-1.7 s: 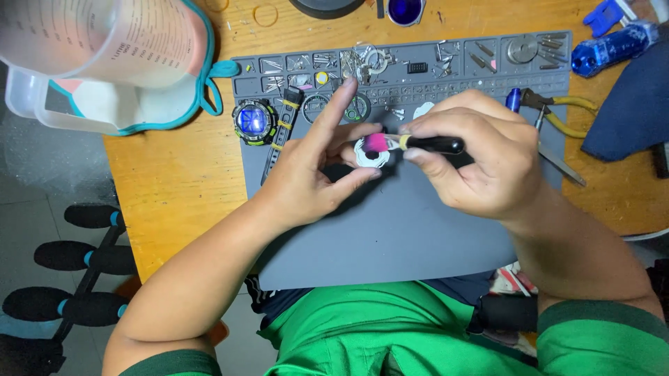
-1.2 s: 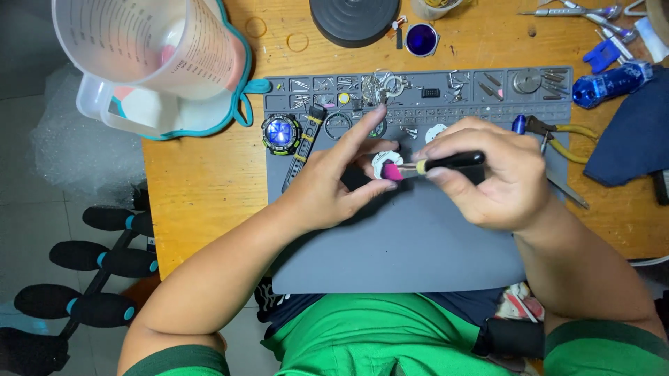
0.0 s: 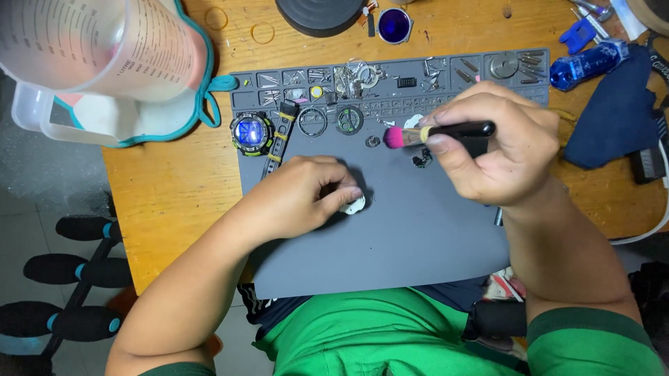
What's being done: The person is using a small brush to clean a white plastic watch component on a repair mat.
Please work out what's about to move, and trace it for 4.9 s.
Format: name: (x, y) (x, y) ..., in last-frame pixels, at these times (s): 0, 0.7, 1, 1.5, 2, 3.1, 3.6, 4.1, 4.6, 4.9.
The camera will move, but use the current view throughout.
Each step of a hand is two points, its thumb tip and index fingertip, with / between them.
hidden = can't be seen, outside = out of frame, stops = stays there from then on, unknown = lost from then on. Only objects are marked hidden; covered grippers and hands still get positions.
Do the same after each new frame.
pink-bristled brush with black handle: (439, 133) (464, 101) (459, 101) (446, 89) (450, 99) (463, 92) (442, 107) (454, 103) (459, 91) (462, 90)
small black watch movement: (372, 141) (385, 135) (390, 133) (382, 102) (381, 112) (376, 103) stops
left hand: (360, 190)/(347, 195) (374, 149)/(363, 144) (385, 141)/(381, 135) (374, 121)/(383, 91) (379, 128)/(384, 101) (373, 122)/(372, 94) (371, 122)/(373, 92) (375, 123)/(377, 93) (377, 123)/(372, 95) (377, 124)/(372, 98)
right hand: (431, 129)/(444, 114) (462, 91)/(469, 85) (458, 94)/(464, 83) (439, 90)/(451, 76) (456, 94)/(463, 79) (463, 94)/(473, 78) (443, 113)/(455, 95) (455, 105)/(466, 87) (457, 94)/(469, 81) (457, 94)/(468, 80)

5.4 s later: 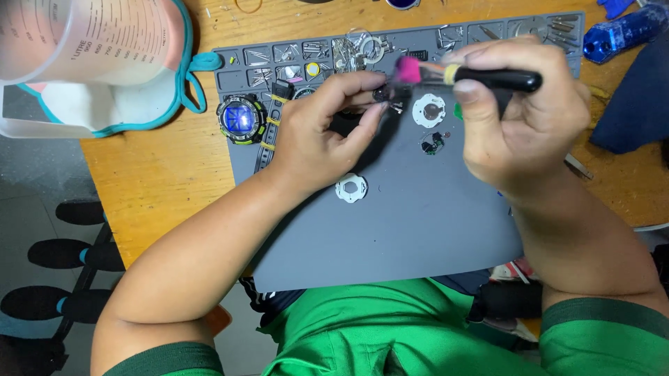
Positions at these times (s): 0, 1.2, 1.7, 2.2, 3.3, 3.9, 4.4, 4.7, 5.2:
pink-bristled brush with black handle: (465, 75) (478, 77) (469, 75) (462, 87) (490, 80) (484, 81) (500, 79) (474, 96) (488, 102)
left hand: (379, 109)/(378, 82) (376, 109)/(373, 78) (380, 109)/(374, 81) (384, 111)/(370, 91) (387, 112)/(380, 83) (384, 109)/(386, 83) (381, 109)/(385, 83) (372, 102)/(382, 83) (368, 99)/(380, 96)
right hand: (460, 81)/(474, 65) (477, 81)/(487, 59) (471, 79)/(480, 60) (463, 89)/(479, 70) (484, 89)/(496, 65) (492, 85)/(499, 63) (494, 87)/(503, 63) (480, 101)/(493, 78) (477, 112)/(493, 86)

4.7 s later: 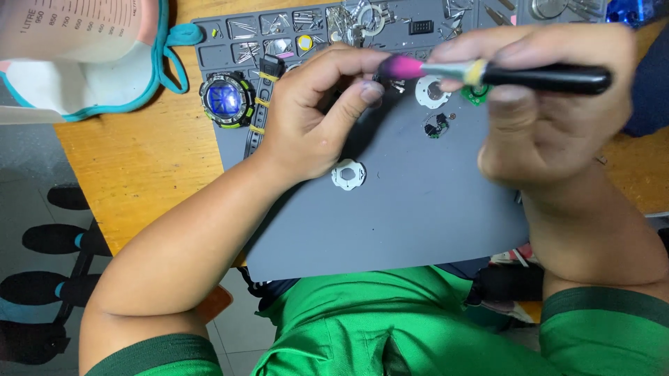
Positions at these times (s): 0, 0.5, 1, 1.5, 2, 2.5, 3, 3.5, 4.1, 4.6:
pink-bristled brush with black handle: (494, 74) (512, 81) (471, 84) (455, 90) (525, 82) (501, 73) (491, 54) (470, 69) (484, 59) (498, 63)
small black watch movement: (379, 76) (378, 75) (376, 74) (379, 74) (388, 79) (396, 80) (396, 78) (384, 82) (387, 76) (391, 84)
left hand: (373, 81)/(384, 58) (369, 77)/(382, 74) (370, 75)/(381, 70) (372, 80)/(384, 69) (386, 98)/(383, 59) (392, 96)/(388, 59) (389, 93)/(387, 47) (386, 96)/(393, 52) (382, 87)/(388, 55) (387, 97)/(394, 62)
right hand: (501, 80)/(518, 52) (498, 93)/(518, 62) (477, 94)/(490, 65) (466, 93)/(484, 63) (507, 93)/(526, 61) (491, 89)/(517, 55) (495, 57)/(511, 33) (479, 68)/(493, 43) (492, 55)/(501, 34) (518, 66)/(515, 38)

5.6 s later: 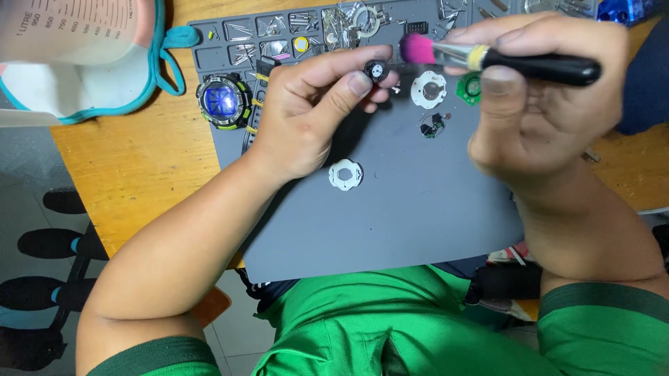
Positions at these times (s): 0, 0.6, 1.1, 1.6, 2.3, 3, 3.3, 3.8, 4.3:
pink-bristled brush with black handle: (498, 61) (499, 75) (471, 106) (474, 97) (447, 106) (447, 102) (453, 102) (485, 94) (478, 97)
small black watch movement: (376, 71) (381, 75) (381, 76) stops
right hand: (497, 78)/(511, 48) (492, 93)/(517, 65) (479, 117)/(488, 94) (479, 110)/(502, 82) (449, 112)/(461, 89) (447, 106)/(458, 83) (459, 111)/(474, 83) (484, 102)/(501, 73) (479, 106)/(500, 75)

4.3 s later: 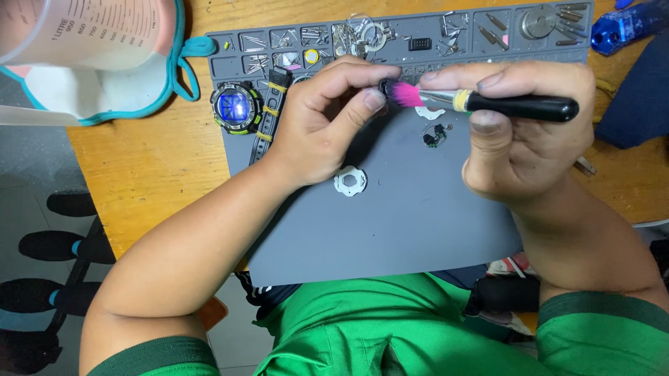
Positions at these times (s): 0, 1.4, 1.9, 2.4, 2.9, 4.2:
pink-bristled brush with black handle: (480, 102) (490, 105) (489, 104) (475, 105) (494, 82) (479, 99)
right hand: (480, 110)/(499, 83) (490, 116)/(515, 85) (490, 114)/(514, 84) (478, 116)/(500, 88) (491, 92)/(506, 69) (484, 109)/(498, 85)

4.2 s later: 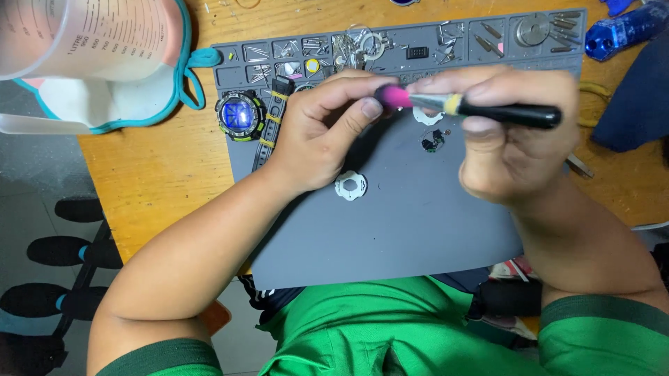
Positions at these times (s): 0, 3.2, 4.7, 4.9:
pink-bristled brush with black handle: (467, 107) hidden (461, 160) (462, 162)
small black watch movement: (380, 96) (321, 169) stops
left hand: (374, 101)/(390, 81) (312, 194)/(324, 164) outside outside

